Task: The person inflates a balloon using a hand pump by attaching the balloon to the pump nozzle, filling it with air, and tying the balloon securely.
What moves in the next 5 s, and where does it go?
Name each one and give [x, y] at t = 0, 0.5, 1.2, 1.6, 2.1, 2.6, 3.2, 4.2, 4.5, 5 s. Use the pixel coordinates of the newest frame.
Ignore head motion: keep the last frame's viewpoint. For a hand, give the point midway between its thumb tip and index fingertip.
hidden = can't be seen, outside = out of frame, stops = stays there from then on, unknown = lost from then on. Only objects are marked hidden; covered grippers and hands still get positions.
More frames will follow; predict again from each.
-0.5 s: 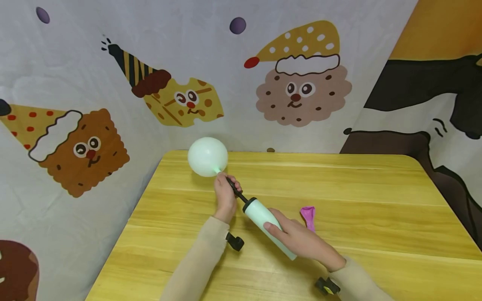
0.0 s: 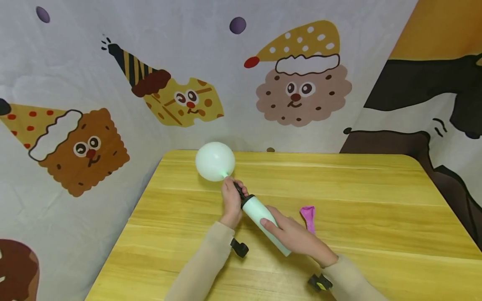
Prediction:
mint green balloon: [215, 161] [192, 156] [204, 162] [214, 164] [198, 159] [200, 156] [214, 160] [202, 157] [208, 159] [212, 162]
mint and black hand pump: [262, 220] [276, 232] [264, 226] [261, 221] [271, 226] [270, 229] [263, 219] [270, 225] [264, 221] [261, 218]
left hand: [234, 180] [212, 171] [225, 178] [232, 182] [221, 174] [221, 173] [234, 180] [223, 174] [228, 177] [232, 180]
right hand: [263, 214] [276, 229] [265, 220] [261, 215] [273, 221] [272, 223] [263, 212] [271, 220] [266, 214] [262, 211]

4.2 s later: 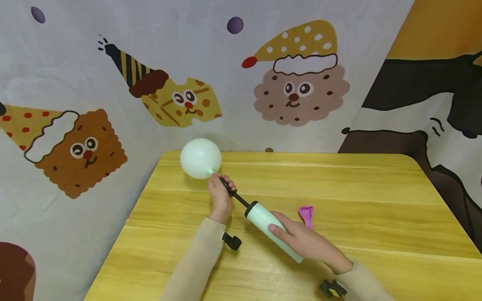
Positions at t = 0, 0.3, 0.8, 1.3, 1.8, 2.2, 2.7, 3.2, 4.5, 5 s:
mint green balloon: [200, 158] [206, 160] [210, 162] [191, 158] [202, 160] [212, 162] [196, 159] [191, 161] [191, 157] [204, 161]
mint and black hand pump: [268, 226] [263, 221] [259, 218] [271, 228] [265, 226] [259, 219] [265, 225] [265, 227] [270, 230] [261, 223]
left hand: [221, 175] [226, 178] [230, 181] [212, 173] [223, 178] [231, 181] [218, 174] [214, 176] [210, 174] [224, 179]
right hand: [270, 220] [264, 215] [260, 212] [272, 222] [267, 219] [261, 212] [269, 218] [266, 220] [271, 224] [263, 215]

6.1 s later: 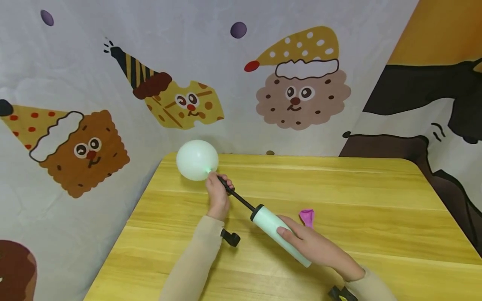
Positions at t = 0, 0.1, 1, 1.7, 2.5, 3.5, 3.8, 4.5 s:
mint green balloon: [197, 160] [198, 159] [214, 163] [216, 167] [207, 165] [217, 155] [221, 155] [230, 158]
mint and black hand pump: [275, 230] [276, 230] [263, 221] [263, 224] [282, 226] [349, 211] [357, 212] [357, 214]
left hand: [218, 174] [219, 174] [233, 182] [235, 184] [226, 182] [236, 179] [236, 184] [241, 187]
right hand: [278, 223] [278, 223] [265, 213] [267, 216] [285, 219] [357, 206] [363, 207] [365, 211]

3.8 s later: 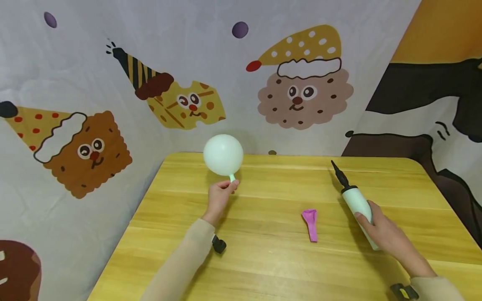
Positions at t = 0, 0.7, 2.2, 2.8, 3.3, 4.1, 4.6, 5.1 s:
mint green balloon: [223, 155] [232, 158] [256, 163] [260, 164] [263, 164] [260, 175] [252, 180] [241, 189]
left hand: [239, 184] [244, 187] [264, 196] [269, 199] [273, 198] [262, 187] [272, 193] [267, 201]
right hand: [366, 206] [368, 211] [272, 190] [265, 192] [266, 189] [274, 198] [272, 203] [267, 205]

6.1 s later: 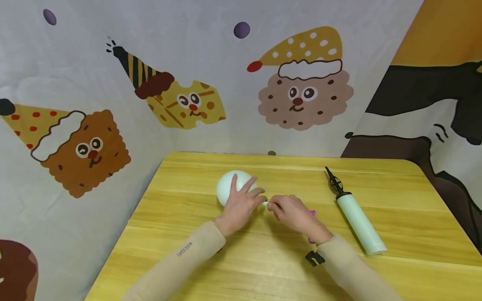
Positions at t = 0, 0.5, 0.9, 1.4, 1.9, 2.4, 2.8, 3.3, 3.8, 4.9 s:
mint green balloon: [234, 189] [238, 189] [241, 186] [242, 187] [229, 184] [231, 188] [248, 205] [257, 225] [264, 215] [255, 198]
left hand: [261, 201] [265, 204] [267, 204] [268, 208] [257, 195] [252, 195] [264, 199] [276, 209] [267, 179] [273, 188]
right hand: [271, 209] [269, 209] [272, 210] [277, 213] [289, 218] [305, 206] [309, 170] [295, 165] [282, 177] [275, 197]

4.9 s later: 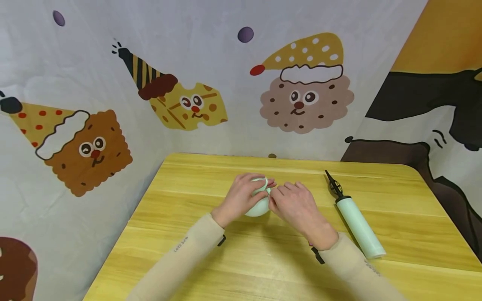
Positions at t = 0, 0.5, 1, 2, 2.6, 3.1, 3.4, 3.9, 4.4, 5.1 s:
mint green balloon: [256, 199] [257, 194] [259, 203] [265, 219] [258, 225] [259, 225] [259, 226] [255, 228] [257, 227] [265, 221]
left hand: [274, 189] [275, 190] [272, 193] [270, 191] [267, 193] [268, 193] [268, 193] [265, 195] [271, 194] [271, 189]
right hand: [276, 198] [276, 199] [275, 198] [272, 187] [267, 191] [267, 193] [267, 194] [270, 196] [276, 194] [278, 198]

